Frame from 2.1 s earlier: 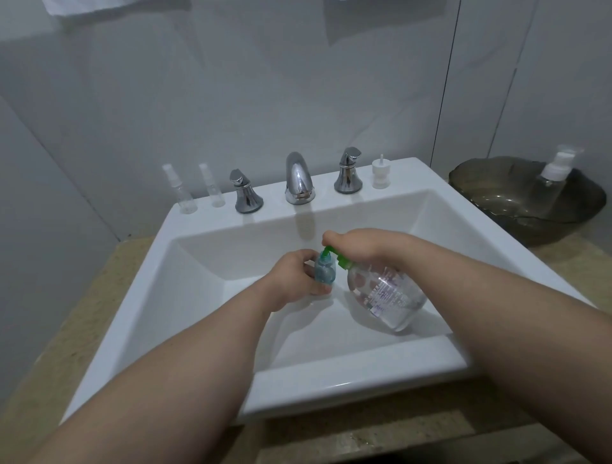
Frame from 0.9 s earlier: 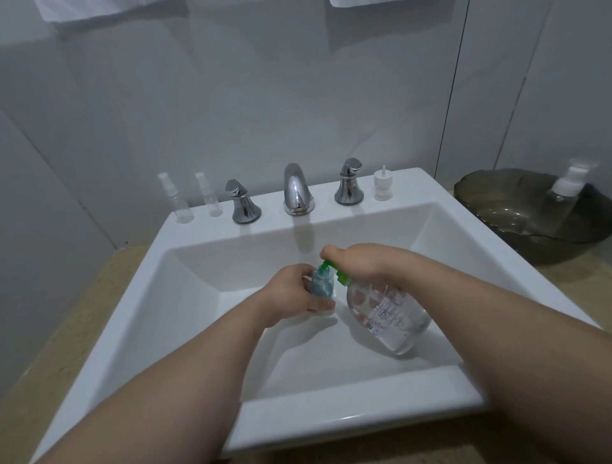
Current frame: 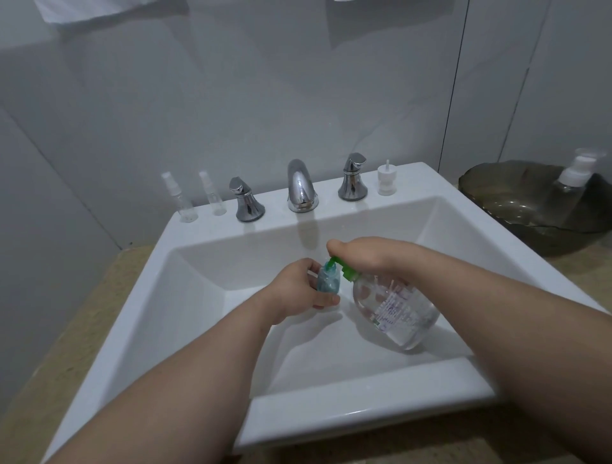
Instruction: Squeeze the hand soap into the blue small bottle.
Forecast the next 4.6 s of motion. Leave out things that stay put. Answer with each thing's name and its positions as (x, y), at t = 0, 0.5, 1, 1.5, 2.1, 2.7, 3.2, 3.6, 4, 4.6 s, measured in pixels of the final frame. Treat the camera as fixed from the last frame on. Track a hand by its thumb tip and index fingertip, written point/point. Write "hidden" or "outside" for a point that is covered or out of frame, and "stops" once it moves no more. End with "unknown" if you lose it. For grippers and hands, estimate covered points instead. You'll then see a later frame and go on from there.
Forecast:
small blue bottle: (328, 280) (330, 284) (327, 281) (319, 294) (322, 287) (324, 284) (323, 286) (326, 280) stops
clear hand soap bottle with green pump: (392, 308) (393, 308) (390, 307) (382, 318) (378, 312) (382, 308) (379, 312) (389, 306) (399, 304) (385, 307)
left hand: (335, 302)/(323, 279) (336, 306)/(324, 282) (334, 304)/(322, 282) (331, 312)/(327, 293) (330, 309)/(325, 282) (332, 310)/(325, 281) (329, 309)/(322, 281) stops
right hand: (329, 244)/(346, 272) (329, 245)/(346, 275) (327, 248)/(347, 275) (311, 265)/(337, 293) (315, 253)/(334, 276) (317, 254)/(340, 280) (315, 254)/(340, 278) (324, 249)/(346, 274) (344, 232)/(356, 263) (331, 246)/(346, 269)

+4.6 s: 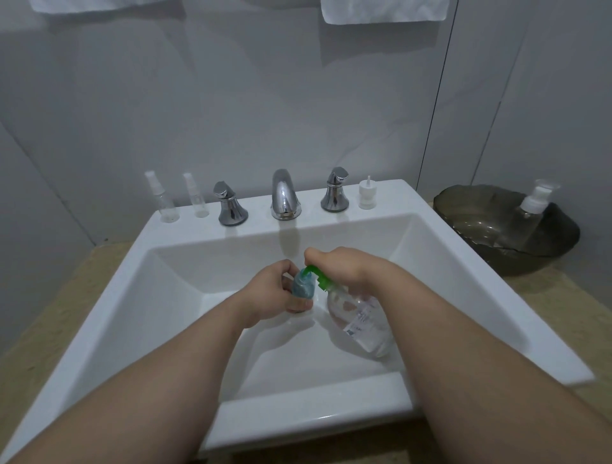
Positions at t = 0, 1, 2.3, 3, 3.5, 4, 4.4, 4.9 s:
small blue bottle: (303, 286) (305, 283) (300, 283) (301, 279) (300, 277) (298, 291) (292, 295) (286, 312)
clear hand soap bottle with green pump: (358, 317) (376, 320) (366, 317) (363, 315) (357, 319) (352, 323) (346, 325) (342, 328)
left hand: (308, 307)/(297, 285) (310, 305)/(301, 284) (304, 306)/(294, 285) (306, 300)/(298, 278) (302, 299)/(297, 278) (301, 313)/(299, 284) (289, 319)/(294, 291) (284, 333)/(291, 304)
right hand: (310, 255)/(323, 278) (340, 282)/(360, 274) (328, 284)/(334, 286) (317, 238)/(327, 282) (306, 251)/(320, 283) (298, 263)/(317, 286) (289, 265)/(310, 294) (280, 287)/(306, 303)

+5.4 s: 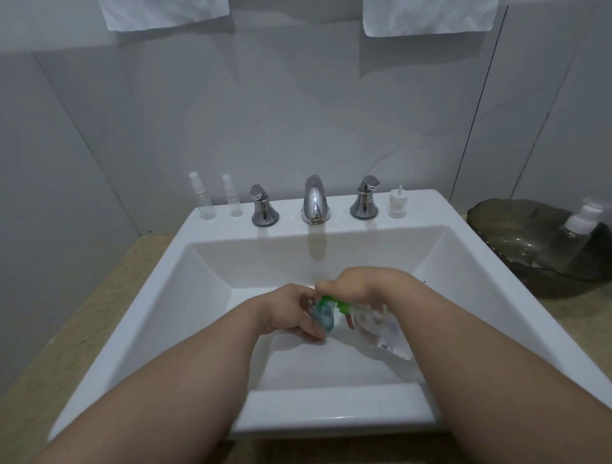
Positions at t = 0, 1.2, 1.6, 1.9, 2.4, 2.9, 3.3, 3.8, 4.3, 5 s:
small blue bottle: (323, 316) (337, 325) (337, 325) (337, 325) (337, 325) (338, 323) (338, 322) (336, 316) (336, 311) (329, 297)
clear hand soap bottle with green pump: (382, 327) hidden hidden hidden (393, 328) (393, 327) (395, 326) (399, 324) (403, 322) (394, 317)
left hand: (316, 340)/(325, 316) (424, 204)/(401, 238) (471, 282)/(431, 305) (475, 274)/(427, 304) (295, 308)/(299, 304) (335, 342)/(331, 326) (336, 338)/(336, 323) (330, 334)/(337, 319) (332, 328)/(340, 313) (334, 313)/(335, 294)

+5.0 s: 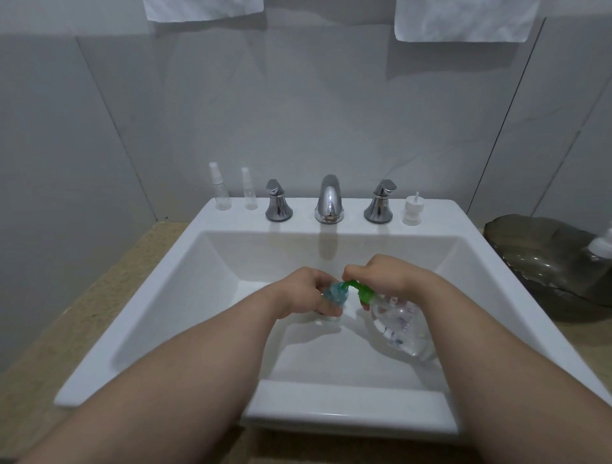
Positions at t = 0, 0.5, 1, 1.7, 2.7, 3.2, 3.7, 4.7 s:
small blue bottle: (336, 296) (338, 292) (339, 298) (346, 286) (345, 288) (346, 293) (349, 290) (346, 288)
left hand: (338, 314)/(341, 295) (340, 311)/(345, 297) (342, 318)/(340, 305) (352, 307)/(348, 293) (347, 314)/(346, 291) (347, 318)/(348, 299) (351, 312)/(353, 293) (348, 312)/(351, 297)
right hand: (346, 275)/(361, 297) (343, 264)/(365, 297) (344, 265)/(373, 298) (360, 256)/(380, 298) (362, 257)/(378, 293) (364, 267)/(377, 294) (366, 257)/(381, 298) (361, 257)/(380, 298)

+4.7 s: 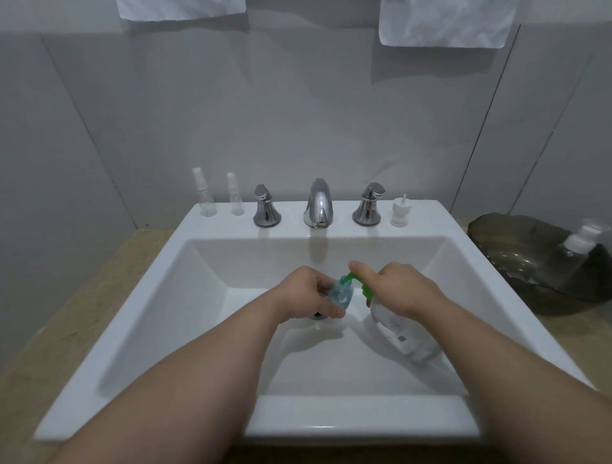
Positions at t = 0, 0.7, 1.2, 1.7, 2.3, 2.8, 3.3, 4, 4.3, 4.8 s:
small blue bottle: (340, 294) (338, 297) (336, 297) (348, 279) (338, 287) (339, 290) (340, 286) (340, 286) stops
left hand: (341, 316)/(343, 301) (338, 319)/(344, 302) (336, 318)/(338, 301) (355, 293)/(342, 291) (348, 303)/(341, 294) (347, 308)/(340, 298) (353, 302)/(344, 289) (352, 301)/(344, 287) (352, 304)/(345, 291) (351, 308)/(344, 294)
right hand: (353, 261)/(372, 301) (351, 268)/(369, 300) (348, 265)/(368, 300) (366, 255)/(366, 285) (355, 257)/(369, 297) (353, 263)/(367, 295) (355, 256)/(366, 292) (355, 257)/(362, 287) (359, 260)/(365, 290) (359, 263)/(368, 291)

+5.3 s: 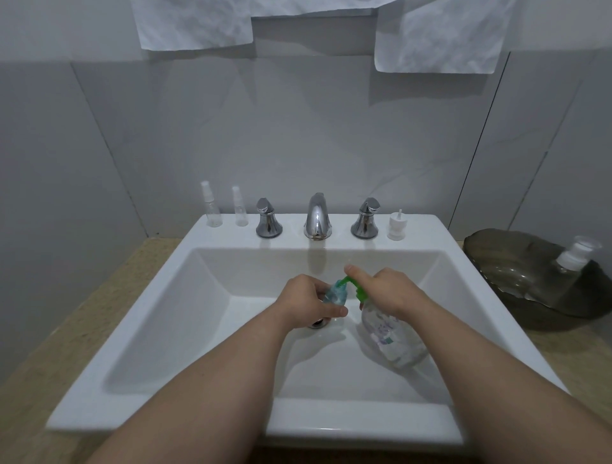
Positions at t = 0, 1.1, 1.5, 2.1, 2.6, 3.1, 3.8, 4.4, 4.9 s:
left hand: (345, 311)/(337, 303) (344, 317)/(338, 305) (342, 317)/(333, 305) (341, 322)/(332, 313) (342, 322)/(334, 312) (342, 324)/(335, 316) (343, 321)/(334, 312) (342, 323)/(334, 314) (338, 318)/(329, 310)
right hand: (347, 264)/(365, 299) (354, 271)/(365, 298) (346, 262)/(367, 297) (352, 270)/(365, 298) (355, 271)/(367, 297) (357, 271)/(370, 296) (353, 268)/(370, 294) (356, 272)/(370, 296) (365, 255)/(377, 294)

